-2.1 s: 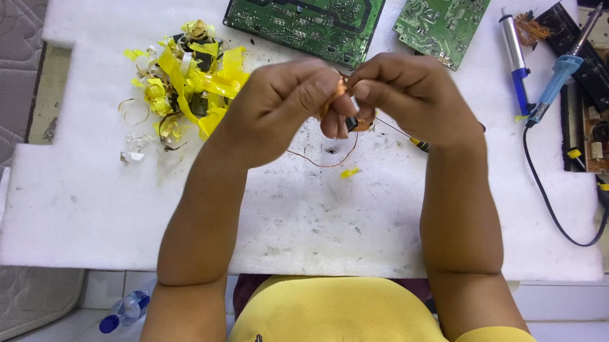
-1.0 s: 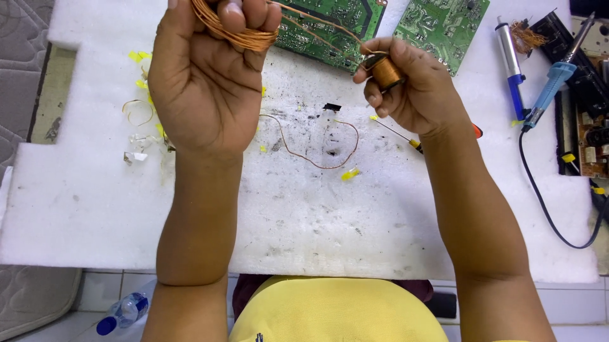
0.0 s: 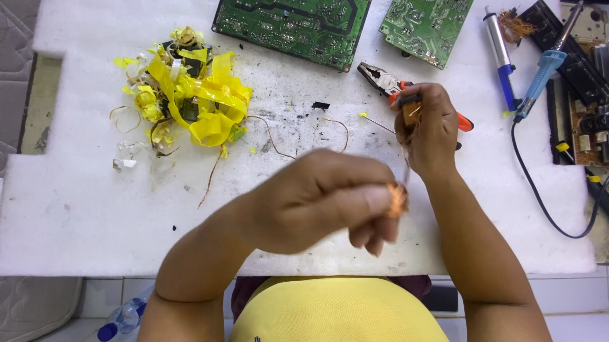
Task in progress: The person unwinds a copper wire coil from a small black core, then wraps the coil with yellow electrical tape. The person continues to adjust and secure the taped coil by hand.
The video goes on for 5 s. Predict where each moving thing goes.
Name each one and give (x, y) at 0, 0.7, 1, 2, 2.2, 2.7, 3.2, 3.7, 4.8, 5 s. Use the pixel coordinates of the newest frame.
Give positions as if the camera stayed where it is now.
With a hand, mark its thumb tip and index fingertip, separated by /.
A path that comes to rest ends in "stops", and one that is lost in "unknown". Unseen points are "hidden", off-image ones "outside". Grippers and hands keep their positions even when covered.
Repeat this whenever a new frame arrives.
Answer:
copper wire coil: (396, 200) (396, 154) (385, 158) (386, 107) (386, 107) (381, 107) (358, 81) (367, 133) (374, 87) (340, 52)
small black core: (411, 111) hidden hidden (360, 160) (360, 160) (360, 160) (360, 160) (343, 175) (364, 168) (357, 177)
left hand: (384, 198)/(389, 231) (393, 153)/(424, 147) (376, 155)/(401, 159) (380, 110)/(404, 86) (381, 112)/(404, 86) (374, 104)/(400, 94) (340, 74)/(373, 61) (367, 140)/(364, 153) (355, 102)/(390, 63) (357, 93)/(359, 37)
right hand: (432, 84)/(407, 97) (465, 151)/(405, 92) (405, 159)/(383, 125) (387, 136)/(413, 100) (388, 133)/(390, 116) (388, 132)/(382, 121) (380, 138)/(361, 138) (405, 129)/(394, 131) (367, 145)/(354, 148) (359, 165)/(347, 160)

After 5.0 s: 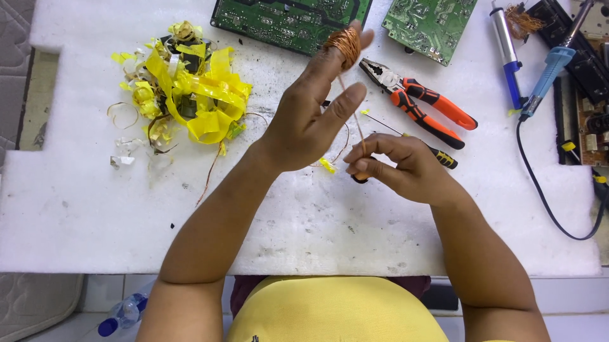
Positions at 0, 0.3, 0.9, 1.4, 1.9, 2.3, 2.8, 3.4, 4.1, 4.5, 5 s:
copper wire coil: (344, 48) (372, 148) (382, 104) (374, 130) (336, 43) (374, 154) (311, 57) (368, 103) (377, 125) (373, 113) (375, 121)
small black core: (360, 176) (361, 166) (365, 147) (371, 164) (376, 182) (389, 170) (403, 158) hidden hidden hidden hidden
left hand: (360, 90)/(363, 32) (372, 158)/(371, 171) (359, 109)/(405, 94) (379, 138)/(383, 145) (331, 69)/(364, 40) (383, 133)/(384, 170) (296, 36)/(312, 37) (370, 118)/(362, 119) (380, 125)/(380, 142) (383, 119)/(384, 126) (389, 137)/(383, 141)
right hand: (361, 164)/(349, 158) (393, 135)/(390, 143) (371, 140)/(368, 127) (396, 143)/(389, 143) (372, 158)/(365, 170) (407, 118)/(390, 125) (396, 118)/(387, 119) (378, 152)/(363, 132) (377, 153)/(379, 137) (398, 134)/(389, 127) (383, 133)/(385, 125)

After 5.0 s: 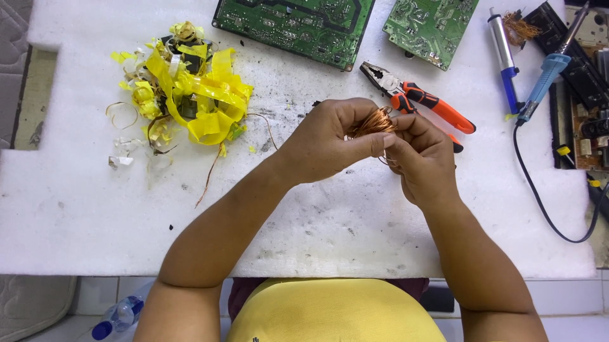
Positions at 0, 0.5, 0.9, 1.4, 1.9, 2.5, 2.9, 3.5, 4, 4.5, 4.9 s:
copper wire coil: (377, 123) (370, 107) (365, 102) (361, 109) (358, 83) (358, 58) (382, 146) (337, 47) (372, 144) (381, 128) (350, 70)
small black core: hidden hidden hidden hidden hidden hidden hidden hidden (401, 142) (392, 135) (386, 130)
left hand: (392, 140)/(386, 143) (390, 116)/(387, 113) (378, 92)/(384, 86) (359, 81)/(375, 82) (370, 95)/(357, 113) (332, 73)/(369, 34) (383, 152)/(382, 173) (300, 48)/(354, 22) (374, 150)/(367, 167) (377, 108)/(393, 129) (318, 51)/(349, 44)
right hand: (385, 136)/(386, 128) (378, 131)/(376, 134) (386, 118)/(378, 122) (390, 115)/(387, 115) (387, 153)/(377, 153) (368, 161)/(358, 158) (390, 139)/(382, 136) (366, 164)/(361, 155) (387, 152)/(389, 130) (373, 152)/(372, 122) (380, 143)/(369, 107)

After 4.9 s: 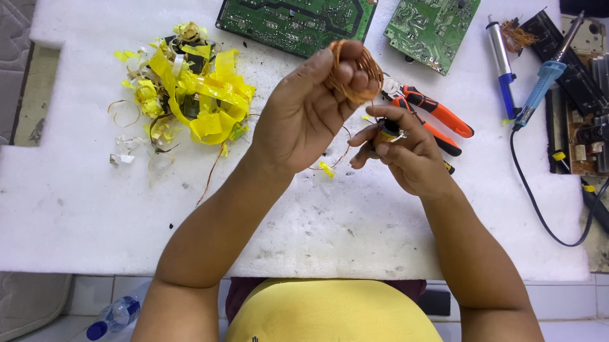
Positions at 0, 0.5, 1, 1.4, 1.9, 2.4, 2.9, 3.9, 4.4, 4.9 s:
copper wire coil: (355, 74) (383, 97) (360, 78) (351, 89) (360, 95) (347, 71) (360, 102) (364, 68) (383, 92) (368, 100)
small black core: (387, 133) (404, 129) (383, 142) (395, 136) (394, 131) (386, 115) (364, 150) (376, 128) (405, 135) (401, 121)
left hand: (324, 55)/(354, 49) (371, 126)/(390, 110) (367, 111)/(375, 89) (354, 111)/(362, 100) (368, 117)/(372, 108) (362, 94)/(363, 81) (366, 113)/(359, 112) (346, 74)/(373, 47) (379, 124)/(396, 105) (378, 127)/(379, 114)
right hand: (381, 146)/(371, 111) (379, 145)/(388, 114) (377, 152)/(367, 133) (386, 142)/(393, 124) (396, 142)/(388, 117) (393, 121)/(384, 124) (368, 143)/(369, 127) (368, 136)/(369, 114) (378, 129)/(407, 105) (375, 129)/(403, 107)

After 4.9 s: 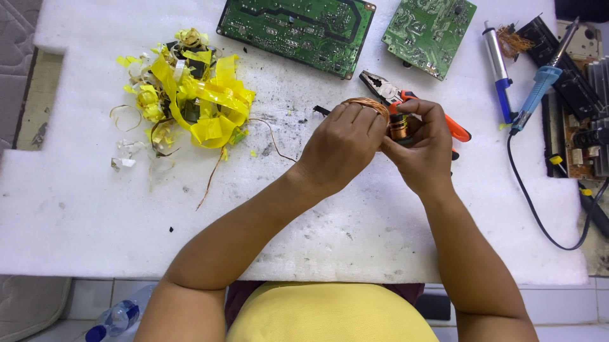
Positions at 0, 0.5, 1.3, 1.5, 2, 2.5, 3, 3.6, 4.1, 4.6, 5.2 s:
copper wire coil: (367, 105) (329, 80) (369, 109) (384, 186) (355, 69) (365, 105) (361, 102) (342, 94) (373, 162) (383, 123) (352, 64)
small black core: (400, 126) (394, 133) (404, 113) (416, 105) (368, 134) (385, 144) (386, 136) (374, 152) (439, 89) (411, 114) (380, 156)
left hand: (377, 132)/(378, 120) (339, 106)/(344, 96) (344, 91)/(365, 97) (386, 195)/(387, 203) (323, 64)/(358, 47) (359, 131)/(375, 119) (365, 123)/(370, 118) (347, 101)/(339, 106) (377, 174)/(358, 187) (358, 101)/(395, 103) (349, 91)/(366, 47)
right hand: (374, 134)/(401, 112) (386, 145)/(385, 114) (401, 130)/(405, 102) (431, 110)/(408, 103) (373, 145)/(373, 130) (382, 153)/(380, 130) (390, 151)/(388, 132) (390, 160)/(382, 143) (452, 97)/(449, 91) (419, 126)/(390, 120) (394, 159)/(364, 169)

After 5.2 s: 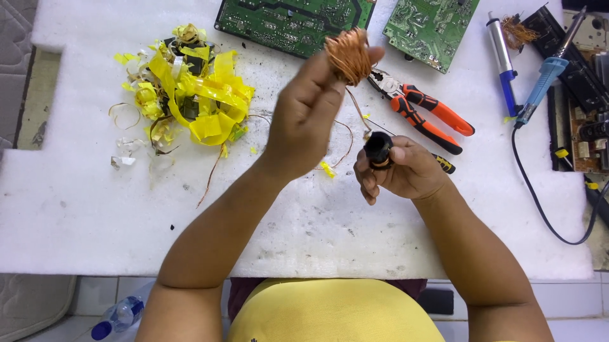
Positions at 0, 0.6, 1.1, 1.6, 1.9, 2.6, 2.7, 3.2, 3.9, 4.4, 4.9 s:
copper wire coil: (348, 57) (354, 126) (320, 59) (370, 103) (367, 107) (360, 114) (365, 119) (351, 104) (284, 55) (275, 29) (368, 124)
small black core: (379, 151) (386, 113) (390, 138) (406, 97) (443, 82) (421, 136) (419, 120) (385, 126) (358, 140) (354, 142) (395, 131)
left hand: (346, 85)/(362, 40) (339, 144)/(341, 144) (339, 85)/(331, 77) (379, 125)/(378, 118) (349, 161)/(345, 164) (344, 91)/(362, 90) (349, 98)/(369, 98) (336, 72)/(336, 101) (252, 38)/(257, 39) (236, 23)/(258, 11) (369, 137)/(366, 129)
right hand: (393, 154)/(363, 164) (392, 116)/(382, 135) (401, 140)/(399, 163) (406, 107)/(414, 103) (454, 91)/(426, 103) (415, 157)/(394, 131) (421, 164)/(388, 116) (395, 127)/(375, 129) (370, 149)/(341, 124) (357, 150)/(340, 121) (401, 137)/(387, 108)

